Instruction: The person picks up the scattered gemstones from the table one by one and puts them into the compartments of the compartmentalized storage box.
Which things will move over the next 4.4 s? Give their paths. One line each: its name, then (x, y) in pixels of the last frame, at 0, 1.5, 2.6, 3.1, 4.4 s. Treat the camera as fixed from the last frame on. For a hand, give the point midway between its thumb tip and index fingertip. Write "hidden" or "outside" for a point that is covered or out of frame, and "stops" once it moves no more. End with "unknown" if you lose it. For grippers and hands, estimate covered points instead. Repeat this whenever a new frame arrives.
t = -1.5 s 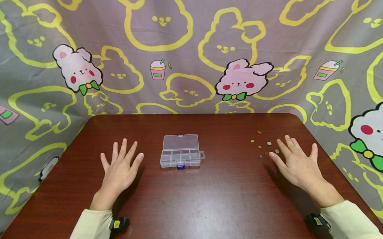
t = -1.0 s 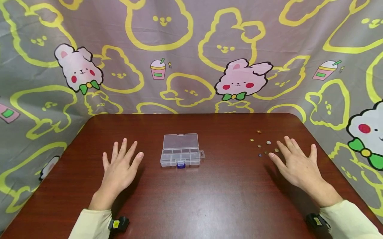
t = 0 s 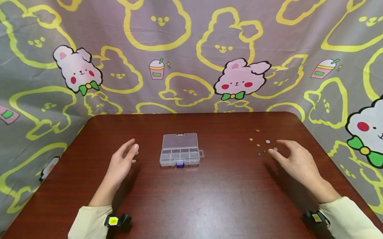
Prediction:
left hand: (135, 141) (156, 149) (162, 151) stops
right hand: (274, 146) (263, 153) (259, 153) stops

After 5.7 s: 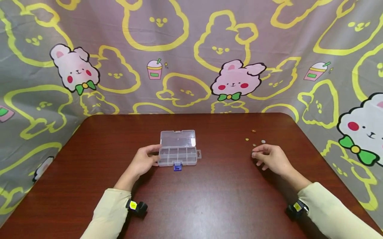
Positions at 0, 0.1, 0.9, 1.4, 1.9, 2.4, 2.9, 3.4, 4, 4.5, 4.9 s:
blue-gray gemstone: (253, 153) (251, 153) (237, 152) (225, 155) (218, 153) (210, 151) (206, 151) (199, 150) (196, 150) (192, 149) (188, 149)
right hand: (253, 154) (251, 154) (237, 154) (225, 156) (216, 155) (210, 153) (205, 153) (199, 152) (195, 151) (191, 151) (187, 151)

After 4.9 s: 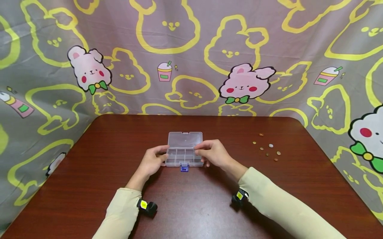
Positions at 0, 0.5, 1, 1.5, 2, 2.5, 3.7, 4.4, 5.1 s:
blue-gray gemstone: (195, 150) (190, 150) (185, 149) (178, 148) (173, 148) (169, 149) hidden hidden hidden
right hand: (194, 151) (189, 151) (183, 150) (177, 150) (172, 150) (170, 151) (175, 150) (201, 149) (230, 154)

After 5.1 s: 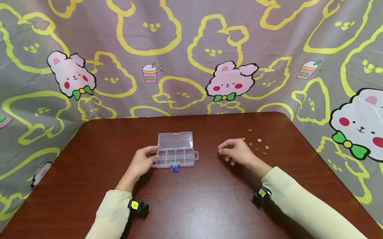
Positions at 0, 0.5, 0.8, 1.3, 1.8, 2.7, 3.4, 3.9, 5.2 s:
right hand: (219, 152) (232, 151) (240, 150) (253, 147) (265, 145) (264, 153) (264, 153) (263, 154) (258, 154)

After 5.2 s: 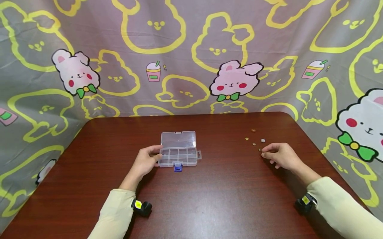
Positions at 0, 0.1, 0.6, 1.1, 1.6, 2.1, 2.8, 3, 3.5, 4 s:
amber-brown gemstone: (262, 153) (261, 153) (255, 151) (250, 152) (241, 152) (232, 152) (223, 150) (222, 149) (214, 148) (207, 147)
right hand: (262, 154) (261, 154) (256, 153) (250, 154) (241, 154) (233, 154) (224, 152) (222, 151) (214, 150) (207, 148)

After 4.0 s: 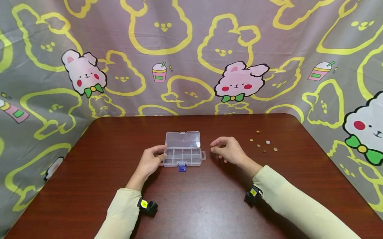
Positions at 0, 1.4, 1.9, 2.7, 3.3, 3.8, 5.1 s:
amber-brown gemstone: (211, 147) (193, 148) (186, 148) (177, 149) hidden hidden hidden
right hand: (211, 149) (192, 151) (185, 151) (176, 151) (177, 150) (182, 150) (216, 148)

